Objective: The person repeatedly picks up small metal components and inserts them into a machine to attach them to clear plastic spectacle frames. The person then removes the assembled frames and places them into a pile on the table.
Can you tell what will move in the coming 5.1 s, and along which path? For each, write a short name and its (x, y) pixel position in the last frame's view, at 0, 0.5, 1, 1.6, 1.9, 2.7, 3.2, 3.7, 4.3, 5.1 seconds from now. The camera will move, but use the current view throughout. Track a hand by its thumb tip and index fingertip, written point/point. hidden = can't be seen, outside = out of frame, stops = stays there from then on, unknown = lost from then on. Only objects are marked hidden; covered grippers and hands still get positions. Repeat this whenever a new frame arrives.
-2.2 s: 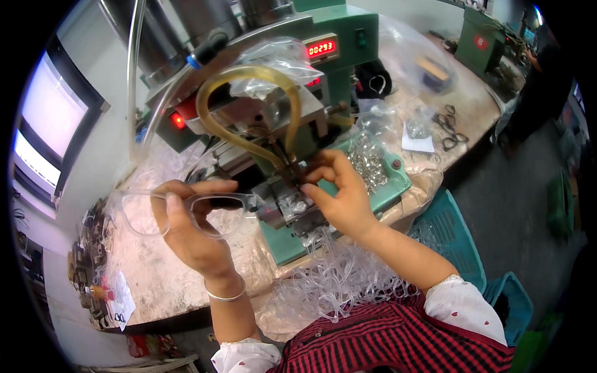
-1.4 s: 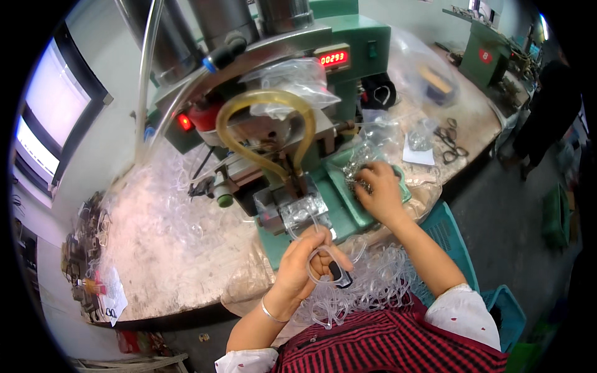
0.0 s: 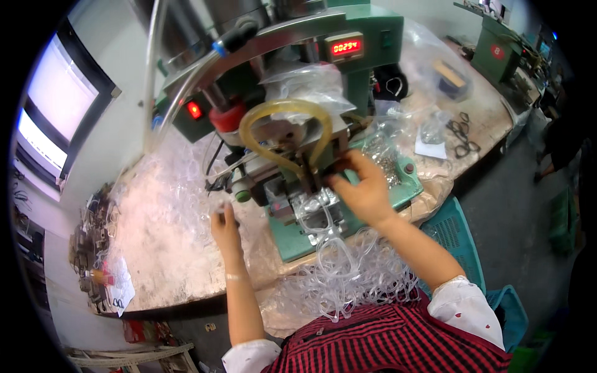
clear plastic spectacle frame: (220, 205) (191, 212) (324, 243) (329, 236) (329, 236) (329, 236) hidden hidden hidden hidden
clear plastic spectacle frame: hidden hidden hidden hidden (229, 193) (201, 225) (217, 236) (222, 252) (323, 239) (338, 250)
bunch of clear spectacle frames: (347, 278) (347, 278) (347, 278) (347, 278) (347, 278) (347, 278) (347, 278) (347, 278) (347, 278) (363, 275)
left hand: (225, 208)/(229, 214) (183, 208)/(203, 197) (327, 223)/(340, 233) (231, 231)/(232, 226) (244, 195)/(237, 200) (191, 228)/(194, 219) (208, 243)/(210, 230) (212, 255)/(216, 239) (319, 249)/(324, 237) (334, 310)/(319, 292)
right hand: (333, 182)/(333, 162) (316, 194)/(326, 157) (394, 184)/(395, 170) (381, 170)/(381, 166) (385, 174)/(383, 167) (318, 188)/(326, 157) (308, 196)/(321, 160) (312, 195)/(323, 157) (368, 180)/(367, 158) (373, 167)/(376, 165)

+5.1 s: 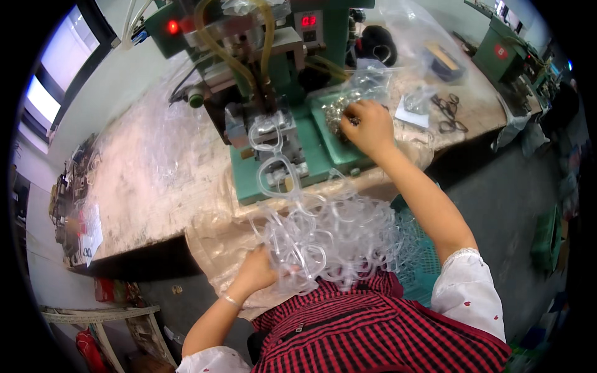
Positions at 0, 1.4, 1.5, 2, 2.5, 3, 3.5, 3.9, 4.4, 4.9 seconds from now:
clear plastic spectacle frame: hidden (170, 148) (155, 160) (279, 170) (279, 167) (279, 167) (279, 167) (279, 167) hidden hidden
clear plastic spectacle frame: hidden hidden hidden hidden hidden hidden (191, 168) (171, 127) (277, 179) (206, 187)
left hand: (291, 271)/(279, 250) (179, 153)/(174, 156) (173, 153)/(178, 155) (283, 180)/(289, 164) (166, 192)/(164, 186) (210, 149)/(207, 152) (186, 162)/(187, 158) (178, 126)/(183, 113) (276, 177)/(280, 167) (210, 186)/(207, 178)
right hand: (347, 116)/(351, 116) (281, 127)/(290, 98) (311, 131)/(314, 108) (339, 115)/(342, 111) (371, 115)/(369, 111) (365, 134)/(365, 129) (286, 119)/(295, 97) (282, 121)/(289, 95) (355, 135)/(362, 125) (285, 136)/(280, 118)

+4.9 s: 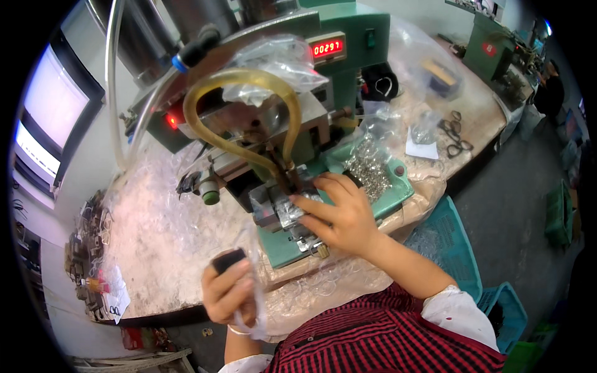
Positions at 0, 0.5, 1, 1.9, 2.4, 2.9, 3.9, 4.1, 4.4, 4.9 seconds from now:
clear plastic spectacle frame: (252, 282) (311, 254) (314, 250) (315, 246) (315, 246) hidden hidden hidden hidden hidden
clear plastic spectacle frame: hidden hidden hidden (207, 219) (192, 242) (310, 251) (304, 255) stops
clear plastic spectacle frame: hidden hidden hidden hidden hidden hidden hidden (218, 218) (226, 235) (181, 224)
left hand: (258, 284)/(253, 278) (307, 262)/(309, 255) (314, 252)/(319, 244) (220, 225)/(212, 233) (188, 237)/(189, 232) (314, 253)/(315, 243) (228, 198)/(218, 198) (227, 228)/(224, 220) (230, 241)/(231, 234) (178, 240)/(172, 218)
right hand: (313, 215)/(305, 198) (338, 190)/(337, 182) (353, 175)/(350, 170) (382, 199)/(382, 192) (304, 197)/(310, 170) (365, 179)/(368, 168) (360, 180)/(359, 172) (402, 200)/(401, 192) (322, 193)/(319, 175) (301, 195)/(309, 164)

